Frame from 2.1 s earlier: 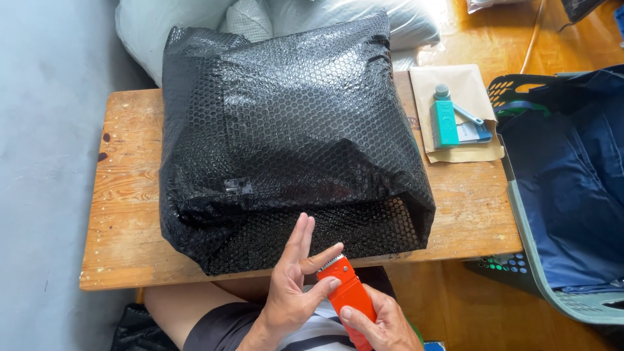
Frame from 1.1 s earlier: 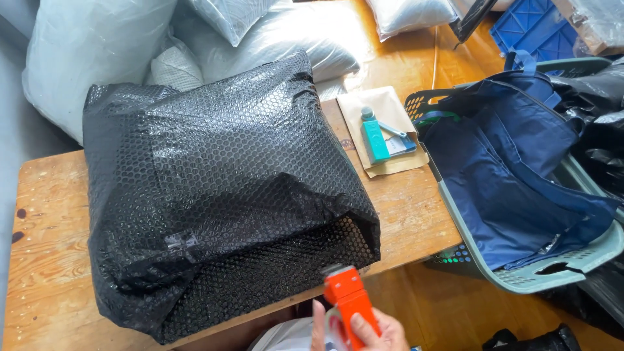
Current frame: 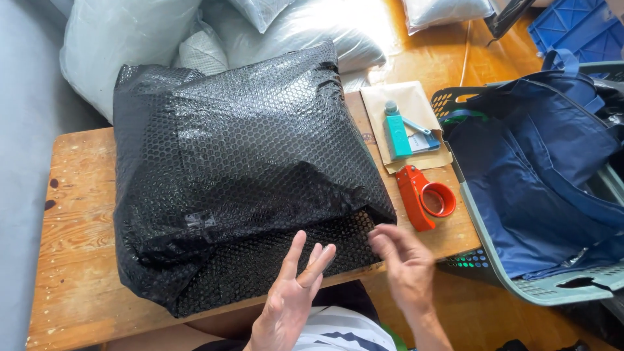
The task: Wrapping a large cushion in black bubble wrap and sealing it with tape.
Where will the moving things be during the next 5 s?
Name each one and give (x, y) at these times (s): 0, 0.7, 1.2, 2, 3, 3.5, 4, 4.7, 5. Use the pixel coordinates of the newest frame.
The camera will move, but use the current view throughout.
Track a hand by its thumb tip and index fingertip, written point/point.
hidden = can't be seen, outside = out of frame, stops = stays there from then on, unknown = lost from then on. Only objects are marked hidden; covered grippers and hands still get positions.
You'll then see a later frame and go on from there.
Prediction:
cushion wrapped in black bubble wrap: (249, 178) (249, 178) (249, 178) (249, 178) (249, 178) (247, 175) (233, 178) (225, 179) (234, 177)
small piece of clear tape: hidden (339, 278) (346, 281) (418, 273) hidden hidden hidden hidden hidden
left hand: (280, 299)/(306, 236) outside/(326, 256) outside/(337, 264) (331, 302)/(307, 245) (273, 272)/(244, 245) (206, 234)/(213, 238) (196, 250)/(195, 246) (159, 301)/(140, 293) (161, 287)/(134, 284)
right hand: (381, 239)/(381, 226) (348, 281)/(348, 274) (353, 294)/(356, 287) (424, 267)/(426, 269) (415, 275)/(422, 274) (317, 213)/(311, 214) (319, 204)/(316, 205) (178, 257)/(187, 260) (178, 255)/(185, 246)

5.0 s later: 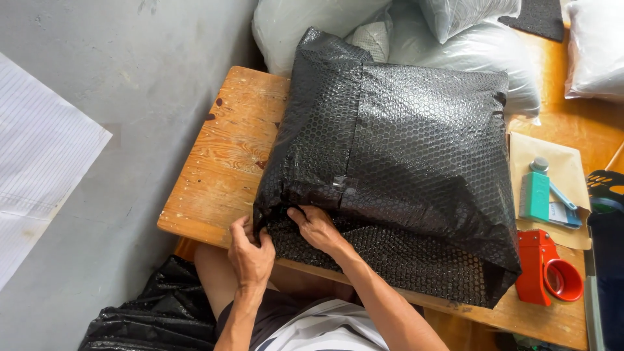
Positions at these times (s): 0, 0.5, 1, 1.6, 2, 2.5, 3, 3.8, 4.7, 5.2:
cushion wrapped in black bubble wrap: (392, 171) (390, 166) (391, 170) (390, 171) (395, 170) (396, 174) (424, 180) (404, 180) (408, 180) (403, 175)
left hand: (265, 230)/(248, 217) (274, 204)/(252, 173) (274, 201)/(262, 178) (277, 198)/(262, 181) (277, 201)/(261, 180) (284, 204)/(261, 180) (421, 265)/(437, 257) (456, 257)/(456, 257) (451, 247)/(447, 246) (441, 242)/(430, 229)
right hand: (290, 211)/(292, 205) (291, 210)/(291, 207) (283, 214)/(283, 200) (323, 252)/(317, 232) (339, 228)/(328, 216) (361, 241)/(366, 227) (423, 297)/(435, 307) (449, 300)/(456, 300) (450, 299)/(457, 296) (442, 299)/(487, 301)

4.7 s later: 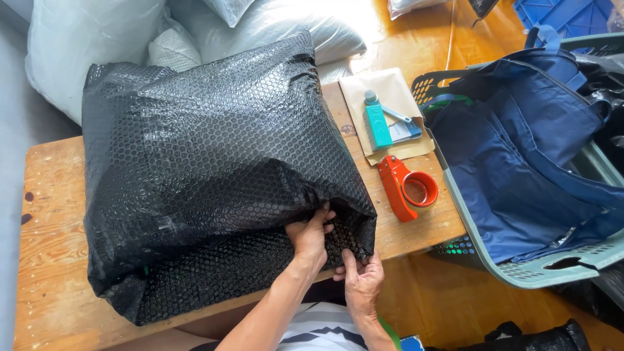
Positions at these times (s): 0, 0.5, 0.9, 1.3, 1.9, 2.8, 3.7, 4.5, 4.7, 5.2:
left hand: (326, 206)/(324, 206) (323, 204)/(311, 197) (328, 210)/(316, 210) (315, 208)/(316, 213) (316, 216)/(312, 219) (343, 214)/(347, 203) (343, 212)/(345, 200) (340, 228)/(339, 209) stops
right hand: (345, 253)/(352, 246) (338, 256)/(376, 235) (358, 219)/(377, 205) (352, 226)/(352, 221) (323, 214)/(320, 208) (339, 267)/(357, 253) (343, 246)/(364, 224) (335, 263)/(334, 254) (335, 264)/(335, 253) (358, 242)/(376, 229)

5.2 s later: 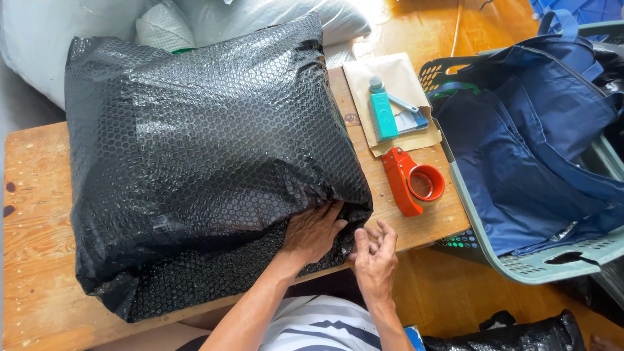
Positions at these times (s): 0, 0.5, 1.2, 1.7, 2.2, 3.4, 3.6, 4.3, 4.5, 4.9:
cushion wrapped in black bubble wrap: (213, 166) (214, 170) (212, 170) (219, 167) (220, 164) (227, 159) (229, 160) (221, 167) stops
left hand: (342, 221)/(339, 198) (338, 217)/(339, 201) (339, 218)/(338, 195) (338, 220)/(337, 199) (265, 216)/(270, 201) (214, 241)/(203, 226) (210, 242)/(200, 228) (122, 290)/(74, 297) (116, 285)/(65, 277) (123, 269)/(97, 268)
right hand: (359, 233)/(377, 219) (347, 233)/(348, 231) (338, 262)/(350, 241) (329, 270)/(333, 249) (329, 274)/(332, 246) (268, 225)/(280, 204) (267, 223)/(282, 202) (268, 215)/(282, 206) (208, 269)/(217, 248) (131, 267)/(119, 241)

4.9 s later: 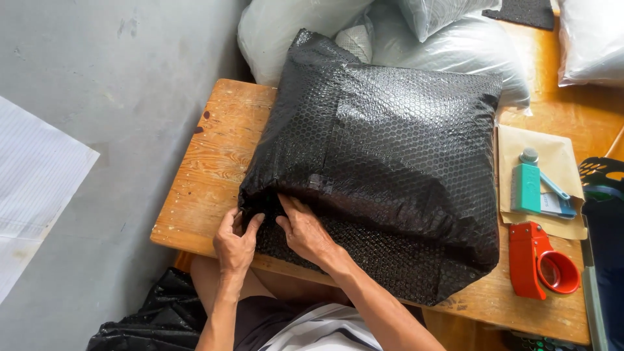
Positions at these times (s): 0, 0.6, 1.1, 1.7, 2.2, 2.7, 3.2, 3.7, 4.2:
cushion wrapped in black bubble wrap: (378, 171) (377, 170) (374, 168) (371, 168) (369, 167) (376, 173) (364, 168) (375, 167) (369, 163)
left hand: (263, 216)/(244, 205) (265, 201)/(248, 192) (267, 203)/(247, 195) (269, 205)/(244, 192) (264, 206)/(246, 200) (265, 216)/(248, 212) (274, 221)/(230, 205) (432, 247)/(443, 240) (458, 228)/(483, 218)
right hand: (278, 217)/(275, 193) (287, 224)/(284, 203) (360, 240)/(367, 224) (363, 248)/(371, 225) (384, 251)/(395, 232) (432, 288)/(448, 277) (443, 288)/(463, 282) (439, 292)/(447, 276) (398, 295)/(399, 277)

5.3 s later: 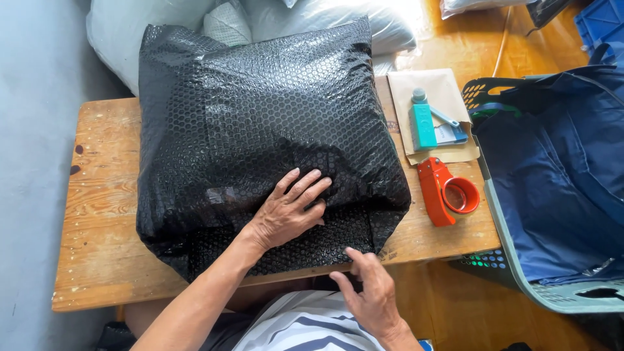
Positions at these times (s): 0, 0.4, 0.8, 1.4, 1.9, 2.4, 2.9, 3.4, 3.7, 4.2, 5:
cushion wrapped in black bubble wrap: (267, 148) (269, 147) (268, 145) (272, 148) (269, 143) (267, 142) (266, 131) (269, 132) (270, 132) (265, 134) (265, 133)
left hand: (318, 209)/(319, 204) (313, 198)/(318, 197) (313, 198)/(317, 198) (248, 234)/(250, 221) (254, 225)/(255, 209) (307, 248)/(279, 208) (312, 185)/(305, 184) (316, 186)/(301, 187) (316, 186)/(305, 187) (368, 177)/(367, 171) (370, 174)/(368, 172)
right hand: (336, 274)/(347, 246) (343, 256)/(332, 245) (343, 238)/(328, 232) (342, 242)/(328, 238) (340, 229)/(326, 226) (332, 189)/(326, 191) (358, 210)/(373, 195) (377, 189)/(380, 187) (380, 174)/(381, 179) (380, 172)/(380, 176) (378, 170)/(378, 173)

